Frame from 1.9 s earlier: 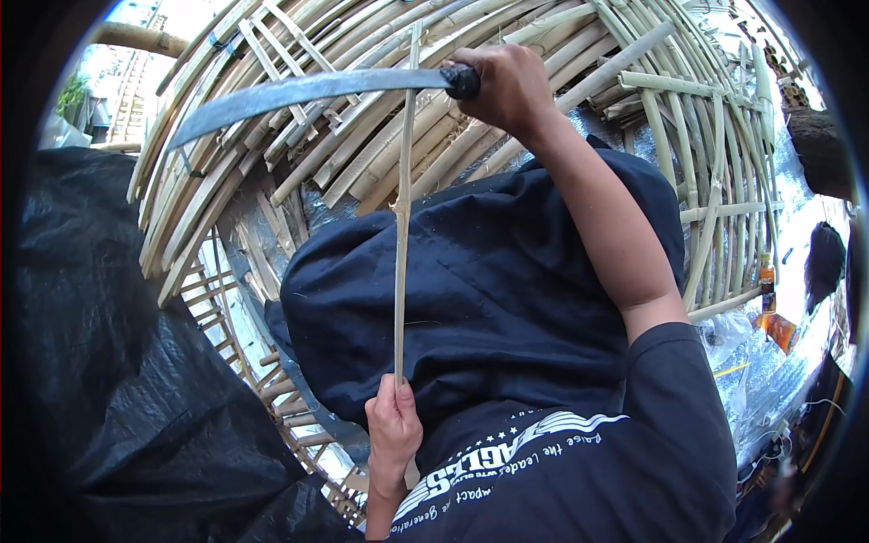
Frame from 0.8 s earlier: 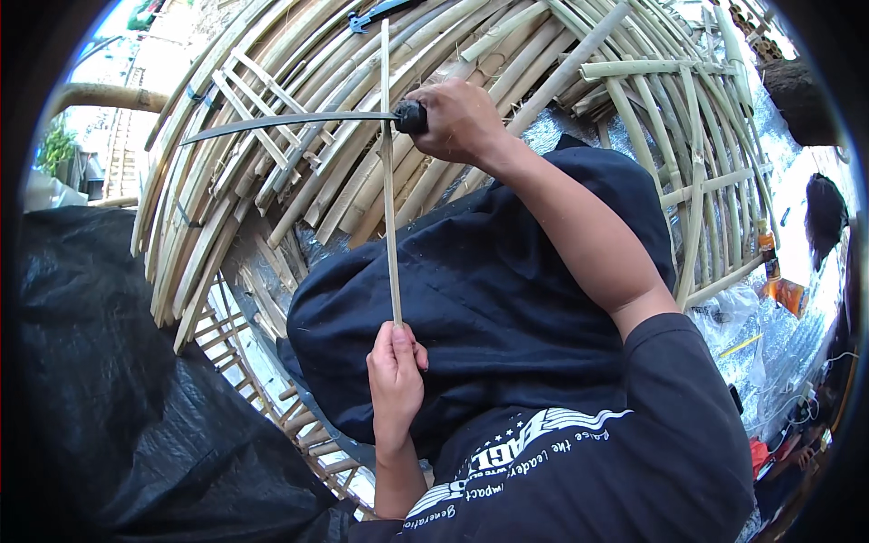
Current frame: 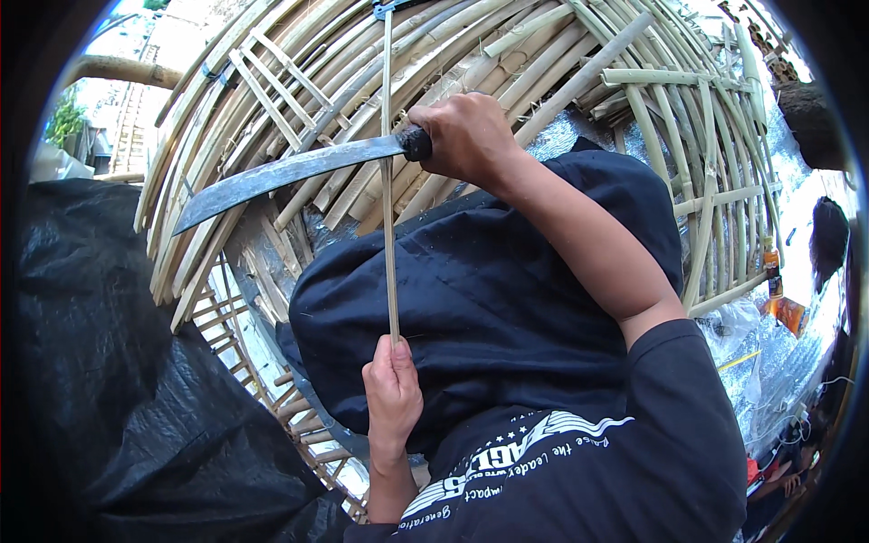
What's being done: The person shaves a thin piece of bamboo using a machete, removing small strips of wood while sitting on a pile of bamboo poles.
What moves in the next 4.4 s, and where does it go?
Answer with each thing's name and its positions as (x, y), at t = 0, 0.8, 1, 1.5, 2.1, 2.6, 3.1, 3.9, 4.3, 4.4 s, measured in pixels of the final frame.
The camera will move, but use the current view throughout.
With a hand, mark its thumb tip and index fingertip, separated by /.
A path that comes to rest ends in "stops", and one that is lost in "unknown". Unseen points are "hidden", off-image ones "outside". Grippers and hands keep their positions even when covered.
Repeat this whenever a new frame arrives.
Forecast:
machete with dark handle: (319, 162) (319, 161) (324, 167) (362, 70) (445, 19) (381, 37) (382, 36) (386, 19) (385, 24) (384, 29)
thin bamboo strip: (388, 204) (378, 229) (380, 230) (402, 243) (367, 270) (403, 253) (409, 241) (403, 221) (418, 202) (419, 199)
left hand: (403, 338)/(410, 356) (392, 365)/(399, 383) (392, 371)/(395, 382) (402, 381)/(408, 394) (392, 400)/(402, 411) (405, 381)/(412, 391) (413, 372)/(418, 369) (405, 268)/(418, 265) (429, 219)/(432, 223) (434, 209)/(433, 217)
right hand: (421, 138)/(426, 132) (424, 135)/(426, 129) (421, 141)/(426, 134) (452, 82)/(458, 81) (485, 56)/(493, 49) (462, 76)/(469, 70) (459, 75)/(465, 69) (450, 64)/(462, 63) (450, 69)/(463, 68) (448, 70)/(463, 69)

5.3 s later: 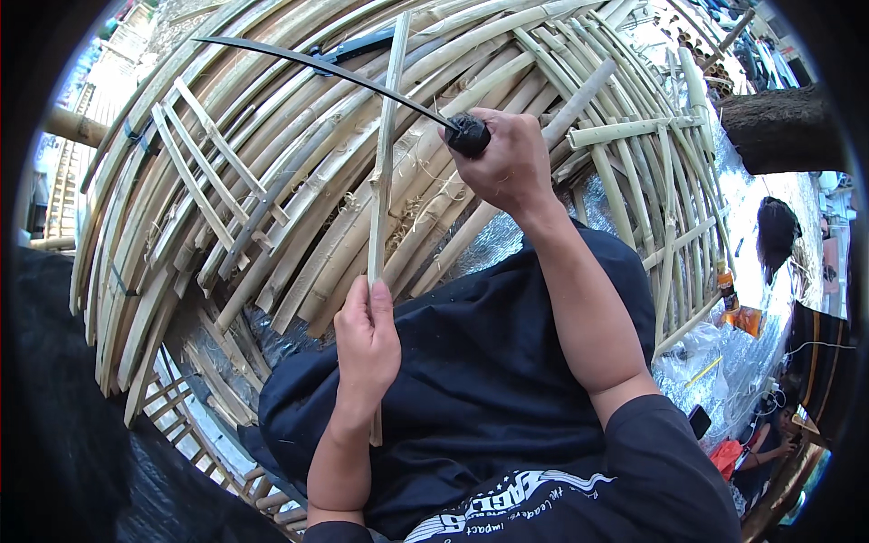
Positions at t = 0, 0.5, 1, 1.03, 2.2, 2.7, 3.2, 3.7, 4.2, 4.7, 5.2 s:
machete with dark handle: (356, 79) (347, 251) (298, 264) (297, 269) (453, 50) (271, 296) (293, 271) (294, 235) (395, 91) (260, 325) (276, 323)
thin bamboo strip: (377, 231) (399, 320) (390, 393) (391, 393) (340, 435) (355, 386) (378, 380) (381, 394) (352, 435) (357, 399) (373, 397)
left hand: (379, 278)/(385, 306) (411, 428)/(407, 449) (428, 481)/(425, 494) (427, 481)/(424, 494) (380, 494)/(394, 504) (384, 448)/(389, 458) (403, 447)/(407, 463) (404, 466)/(405, 477) (385, 494)/(402, 499) (362, 446)/(400, 452) (385, 454)/(412, 466)
right hand: (444, 129)/(462, 130) (460, 196)/(497, 206) (439, 231)/(449, 219) (440, 227)/(451, 217) (475, 123)/(486, 123) (391, 283)/(387, 267) (399, 241)/(411, 234) (405, 206)/(412, 197) (423, 152)/(441, 152) (383, 305)/(374, 288) (384, 282)/(381, 271)

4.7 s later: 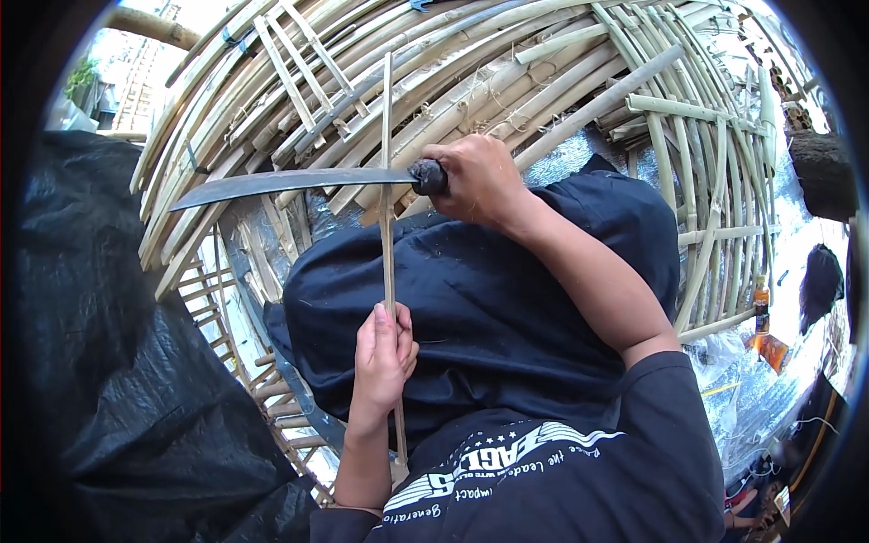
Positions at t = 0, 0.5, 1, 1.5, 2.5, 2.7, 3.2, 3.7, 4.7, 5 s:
machete with dark handle: (326, 176) (338, 183) (430, 57) (341, 146) (339, 159) (337, 172) (388, 63) (329, 261) (329, 267) (335, 267)
thin bamboo strip: (388, 258) (402, 263) (397, 304) (368, 275) (397, 279) (397, 290) (401, 289) (381, 279) (394, 276) (397, 277)
left hand: (376, 302)/(409, 325) (394, 320)/(415, 346) (381, 379)/(397, 399) (367, 328)/(391, 346) (396, 348)/(407, 369) (394, 367)/(408, 385) (402, 362)/(417, 375) (387, 335)/(407, 313) (413, 357)/(413, 327) (417, 360)/(410, 326)
right hand: (436, 187)/(432, 170) (442, 173)/(442, 164) (500, 98)/(503, 93) (433, 164)/(441, 154) (443, 163)/(447, 157) (439, 147)/(450, 145) (474, 113)/(482, 109) (423, 238)/(423, 223) (411, 214)/(428, 208) (416, 205)/(434, 200)

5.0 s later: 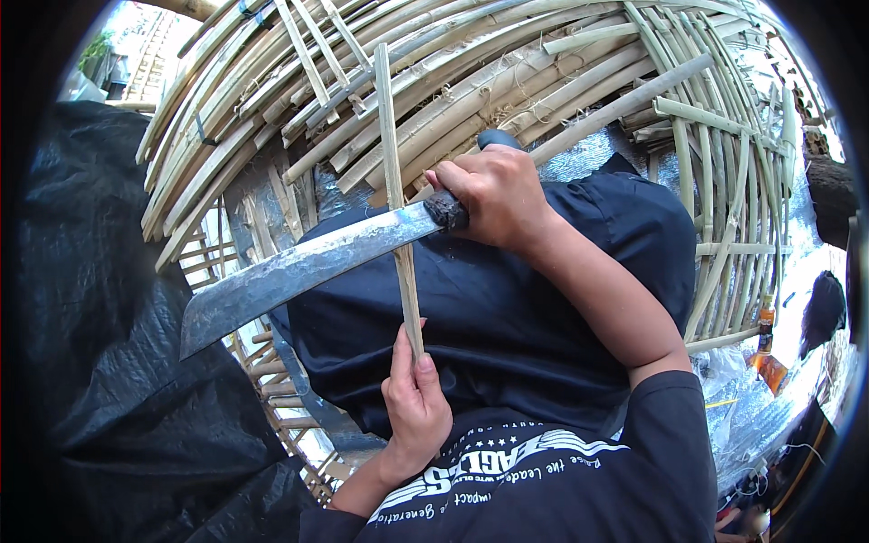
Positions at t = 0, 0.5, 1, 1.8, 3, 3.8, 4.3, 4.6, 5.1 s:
machete with dark handle: (339, 251) (426, 4) (363, 69) (342, 253) (418, 74) (346, 213) (352, 194) (374, 131) (498, 19)
thin bamboo strip: (405, 265) (473, 283) (396, 261) (402, 269) (412, 265) (410, 266) (414, 274) (426, 274) (396, 285)
left hand: (420, 353)/(414, 318) (467, 379)/(454, 344) (415, 350)/(419, 348) (436, 362)/(429, 347) (426, 356)/(428, 340) (429, 343)/(429, 329) (437, 355)/(432, 343) (441, 358)/(438, 343) (415, 362)/(419, 347)
right hand: (430, 191)/(449, 187) (515, 76)/(529, 75) (467, 127)/(488, 125) (440, 208)/(450, 204) (503, 115)/(505, 104) (439, 204)/(445, 197) (450, 163)/(461, 163) (468, 124)/(482, 128) (529, 70)/(548, 79)

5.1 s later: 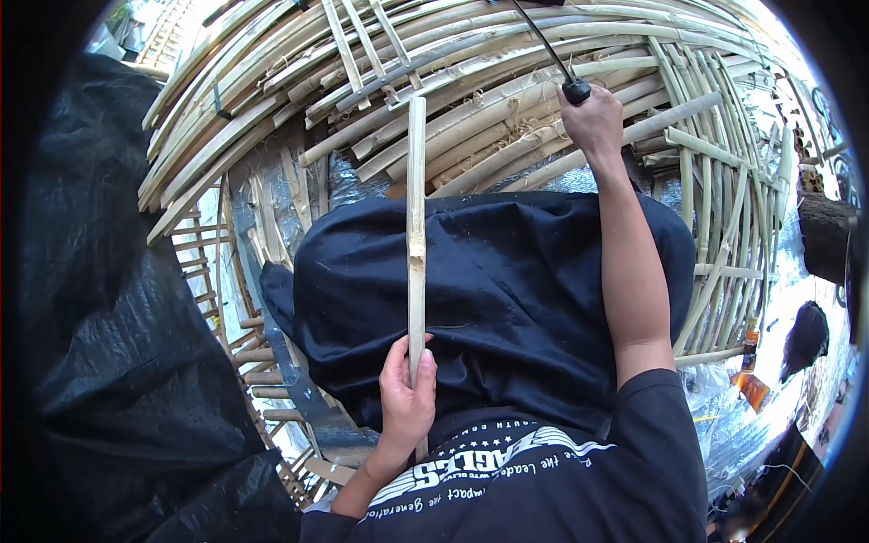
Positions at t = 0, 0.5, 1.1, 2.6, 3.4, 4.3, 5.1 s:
machete with dark handle: (540, 35) (410, 105) (403, 143) (444, 101) (370, 240) (486, 43) (376, 238)
thin bamboo strip: (417, 271) (443, 259) (448, 261) (453, 277) (424, 271) (421, 276) (411, 269)
left hand: (429, 350)/(432, 336) (445, 346)/(447, 323) (444, 357)/(448, 329) (449, 370)/(438, 339) (440, 368)/(422, 334) (436, 372)/(417, 337) (429, 364)/(413, 330)
right hand: (562, 87)/(577, 98) (498, 143)/(496, 129) (501, 144)/(510, 141) (521, 124)/(522, 125) (462, 216)/(466, 206) (552, 105)/(556, 92) (464, 214)/(470, 200)

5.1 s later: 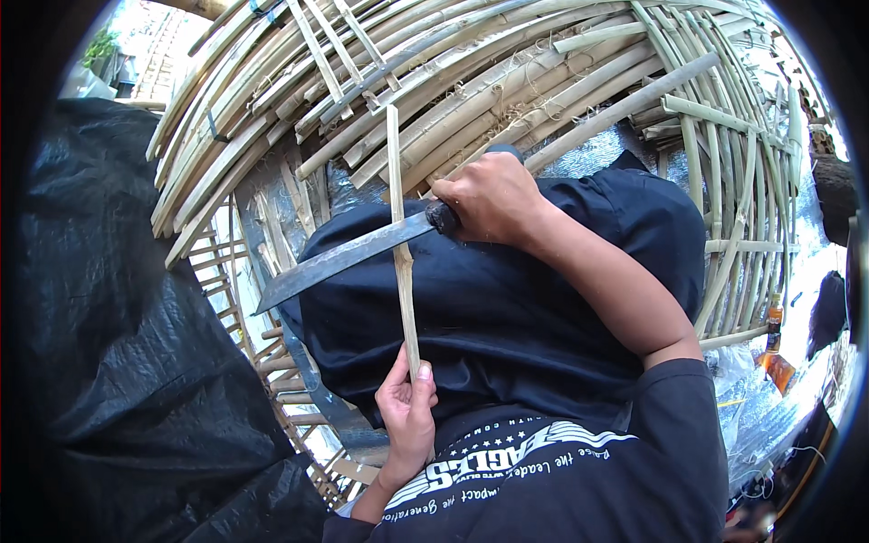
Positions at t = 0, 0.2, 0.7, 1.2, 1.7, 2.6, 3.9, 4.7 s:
machete with dark handle: (367, 247) (359, 236) (432, 53) (368, 152) (384, 128) outside (415, 72) (471, 40)
thin bamboo strip: (405, 274) (399, 275) (414, 268) (415, 263) (429, 270) (359, 243) (438, 157) (460, 214)
left hand: (428, 367)/(413, 334) (428, 367)/(411, 335) (431, 366)/(423, 330) (434, 353)/(432, 326) (450, 367)/(444, 343) (382, 310)/(382, 302) (432, 171)/(444, 195) (437, 260)/(441, 277)
right hand: (452, 213)/(457, 199) (451, 208)/(452, 198) (512, 99)/(514, 90) (473, 152)/(473, 143) (485, 113)/(491, 111) (524, 54)/(547, 73) (492, 101)/(492, 95) (530, 79)/(536, 78)

